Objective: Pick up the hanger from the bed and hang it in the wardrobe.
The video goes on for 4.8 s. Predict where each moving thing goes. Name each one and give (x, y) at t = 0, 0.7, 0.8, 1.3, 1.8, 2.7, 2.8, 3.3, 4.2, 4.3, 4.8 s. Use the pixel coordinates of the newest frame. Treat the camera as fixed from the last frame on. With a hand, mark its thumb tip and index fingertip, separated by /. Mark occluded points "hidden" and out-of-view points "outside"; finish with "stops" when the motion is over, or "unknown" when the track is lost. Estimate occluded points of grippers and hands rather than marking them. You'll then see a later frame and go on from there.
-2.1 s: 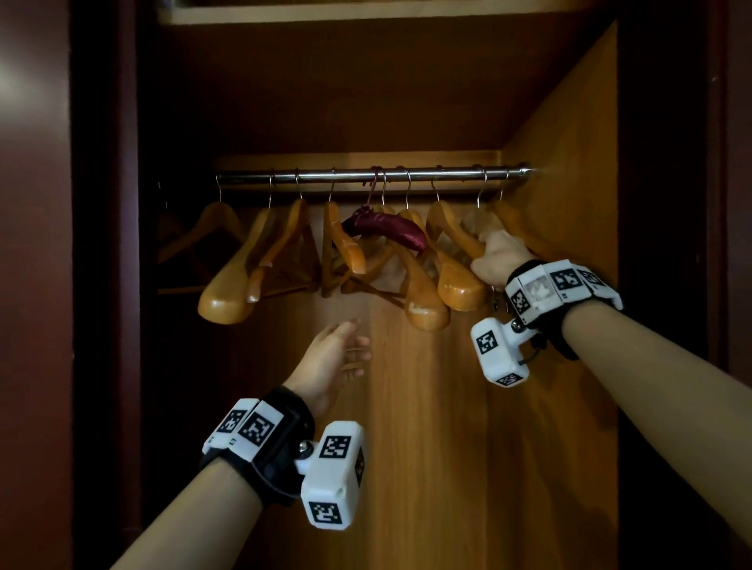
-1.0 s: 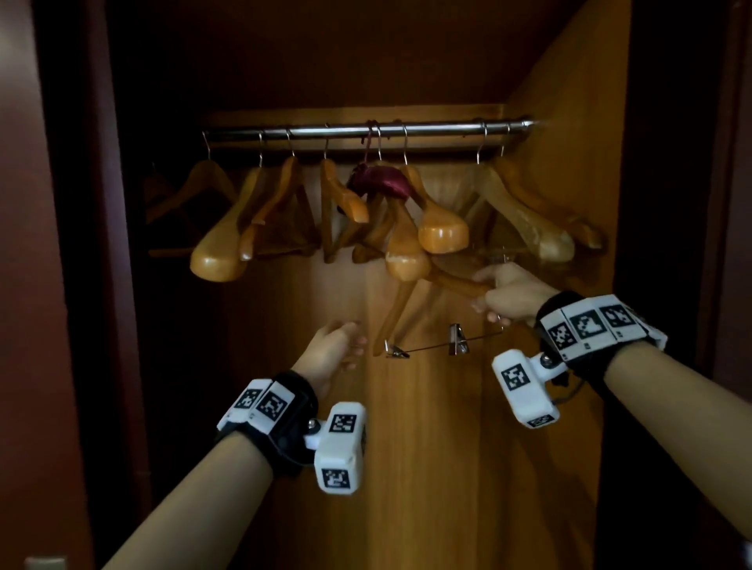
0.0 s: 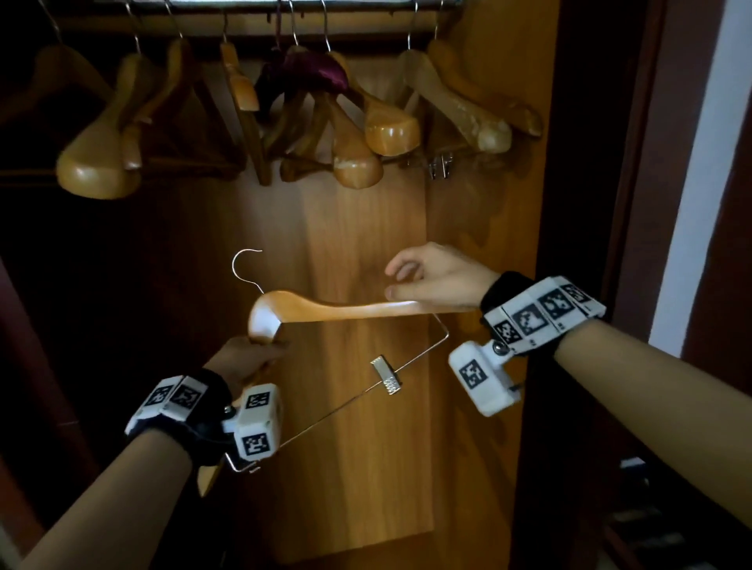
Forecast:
wooden hanger with metal clips: (300, 309) (321, 369) (333, 361) (414, 304) (461, 135) (386, 18) (377, 23) (359, 63) (346, 47) (344, 44) (329, 24)
maroon padded hanger: (305, 71) (305, 71) (305, 71) (305, 71) (305, 71) (305, 71) (305, 71) (305, 71) (274, 53) (257, 54) (283, 65)
left hand: (291, 350)/(274, 360) (340, 343)/(338, 354) (347, 338)/(345, 347) (367, 272)/(353, 270) (364, 274)/(367, 273) (301, 266)/(312, 266) (297, 268)/(306, 266) (285, 270)/(294, 269) (246, 221)/(258, 222) (239, 220)/(254, 221) (213, 230)/(235, 234)
right hand: (383, 294)/(384, 276) (311, 393)/(321, 382) (317, 397)/(323, 381) (399, 370)/(396, 365) (444, 171)/(440, 203) (382, 49)/(383, 73) (377, 57)/(377, 80) (363, 93)/(366, 105) (294, 36)/(291, 46) (264, 46)/(269, 59) (204, 103)/(244, 95)

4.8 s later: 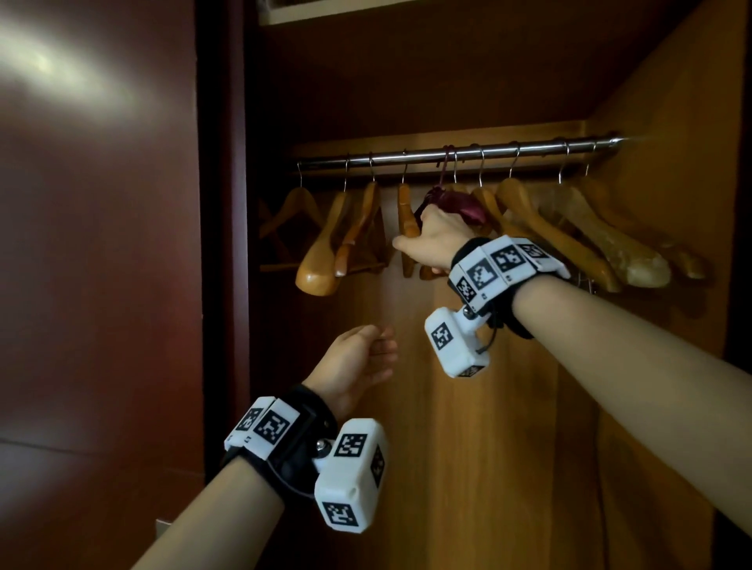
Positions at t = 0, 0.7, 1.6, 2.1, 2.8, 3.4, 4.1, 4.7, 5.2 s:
slim wooden hanger with crossbar: (408, 223) (401, 204) (389, 371) (377, 414) (373, 477) (422, 417) (431, 262) (414, 204) (407, 224)
left hand: (379, 327)/(395, 332) (365, 335)/(381, 342) (372, 411)/(346, 405) (373, 454)/(361, 451) (386, 439)/(395, 445) (432, 387)/(434, 387) (396, 359)/(405, 359) (382, 353)/(390, 352) (375, 355)/(386, 353)
right hand: (392, 236)/(418, 227) (426, 217)/(432, 220) (474, 348)/(465, 340) (492, 387)/(486, 362) (377, 425)/(396, 457) (400, 526)/(409, 465) (417, 294)/(428, 303) (397, 212)/(403, 216) (392, 235)/(399, 250)

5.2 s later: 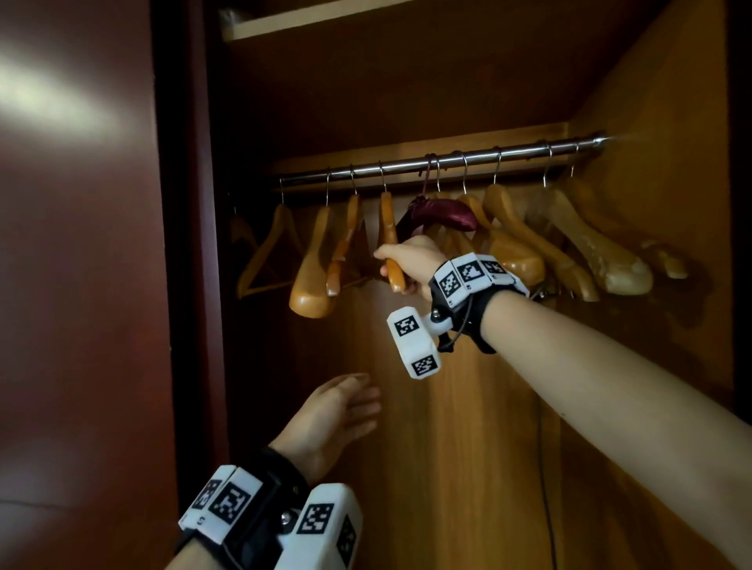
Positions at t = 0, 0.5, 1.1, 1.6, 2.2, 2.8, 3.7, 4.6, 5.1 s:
wooden hanger with metal clips: (529, 237) (529, 231) (528, 223) (547, 219) (533, 216) stops
slim wooden hanger with crossbar: (390, 237) (390, 244) (390, 244) (390, 244) (390, 244) (390, 244) (390, 244) (372, 240) (384, 240)
maroon padded hanger: (437, 214) (433, 215) (428, 216) stops
wide-shouldered wooden hanger with bar: (456, 243) (456, 243) (511, 265) (494, 264) (489, 261) (485, 251) (459, 202) stops
glossy wide-shouldered wooden hanger: (505, 247) (505, 247) (505, 247) (505, 247) (528, 252) (564, 237) (521, 261) (484, 217) (484, 217)
left hand: (362, 380)/(375, 377) (433, 346)/(441, 347) (499, 269)/(466, 272) (492, 266)/(470, 264) (495, 266)/(479, 265) (493, 263)/(489, 263) (451, 274)/(452, 291) (377, 267)/(365, 275) (386, 278)/(389, 272)
right hand: (375, 251)/(383, 266) (469, 225)/(462, 217) (525, 238)/(535, 236) (540, 235)/(541, 230) (496, 239)/(526, 245) (536, 230)/(543, 240) (487, 214)/(506, 186) (398, 234)/(411, 200) (423, 224)/(427, 212)

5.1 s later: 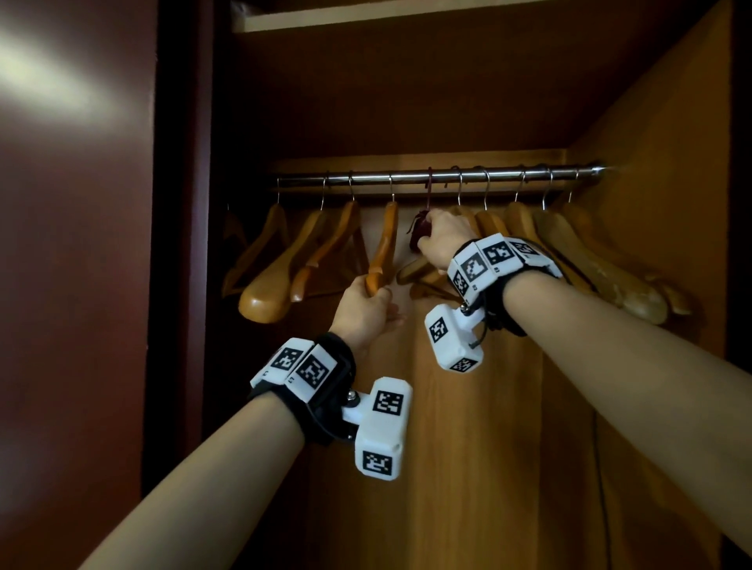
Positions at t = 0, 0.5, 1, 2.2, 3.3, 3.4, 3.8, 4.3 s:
slim wooden hanger with crossbar: (383, 249) (405, 249) stops
reddish wooden hanger with crossbar: (330, 244) (330, 244) (336, 234) (372, 243) (365, 249) stops
pale wide-shouldered wooden hanger: (282, 273) (282, 273) (282, 273) (282, 273) (315, 249) (324, 249) (329, 252) (329, 255)
left hand: (383, 288)/(386, 282) (410, 283)/(385, 285) (324, 268)/(300, 240) (371, 270)/(351, 270) (334, 288)/(308, 281) (339, 288)/(313, 280) (338, 283)/(311, 273) (321, 302)/(320, 274)
right hand: (423, 236)/(428, 225) (422, 246)/(431, 221) (393, 240)/(415, 216) (402, 254)/(422, 232) (408, 265)/(427, 236) (407, 265)/(426, 237) (405, 266)/(425, 239) (390, 275)/(407, 249)

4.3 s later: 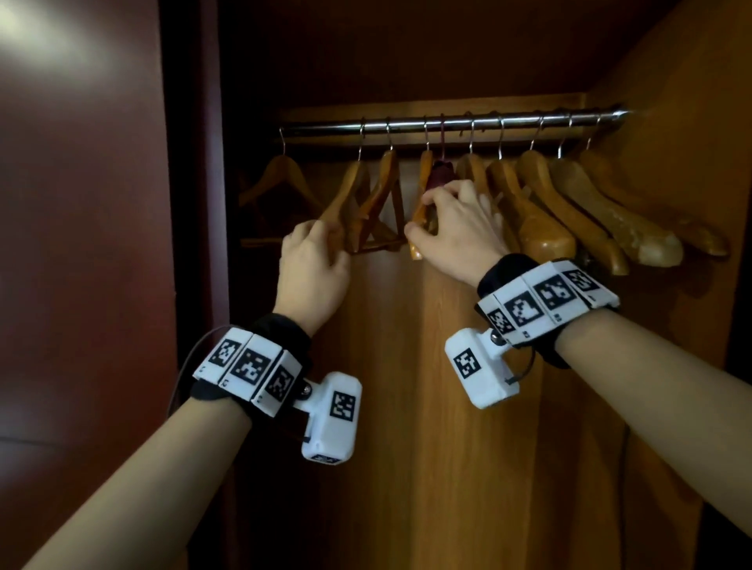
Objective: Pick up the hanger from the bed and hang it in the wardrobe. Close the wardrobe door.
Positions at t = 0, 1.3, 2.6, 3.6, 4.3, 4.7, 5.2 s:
red-brown sliding wardrobe door, plain: (216, 270) (233, 410) (327, 488) (378, 520) stops
red-brown sliding wardrobe door with metal handles: (85, 282) (85, 282) (85, 282) (116, 516) (128, 511) (136, 554) (303, 527)
left hand: (338, 249)/(336, 223) (134, 450)/(144, 425) (154, 523)/(141, 493) (174, 562)/(151, 548) (212, 567)/(189, 550) outside outside
right hand: (406, 222)/(422, 197) (204, 438)/(240, 413) (402, 457)/(407, 428) (486, 501)/(504, 522) (497, 533)/(490, 547) (479, 559)/outside outside

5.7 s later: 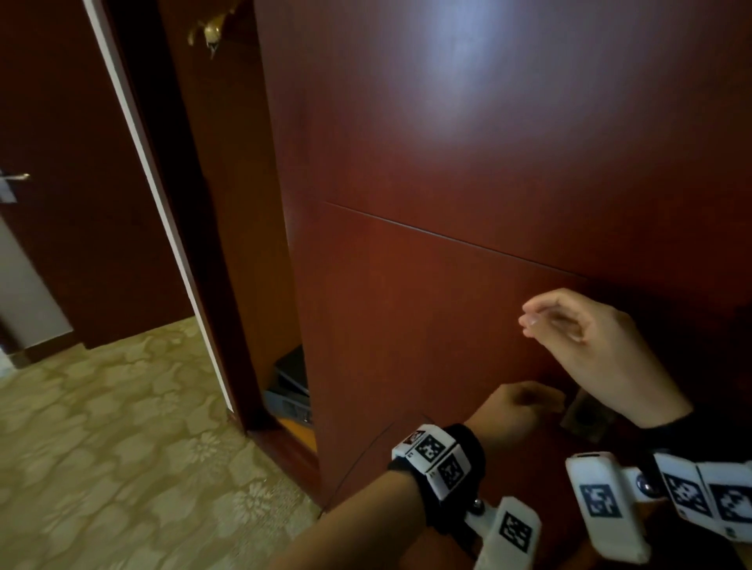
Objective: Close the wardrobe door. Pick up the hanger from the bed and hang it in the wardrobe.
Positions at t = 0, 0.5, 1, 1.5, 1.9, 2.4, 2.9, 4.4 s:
red-brown sliding wardrobe door with metal handles: (470, 259) (484, 269) (484, 269) (484, 269) (484, 269) hidden hidden hidden
left hand: (535, 408)/(559, 398) (366, 312)/(376, 304) (413, 284)/(425, 281) (564, 394)/(585, 396) unknown
right hand: (523, 321)/(518, 314) (613, 333)/(612, 319) (605, 310)/(606, 325) outside unknown

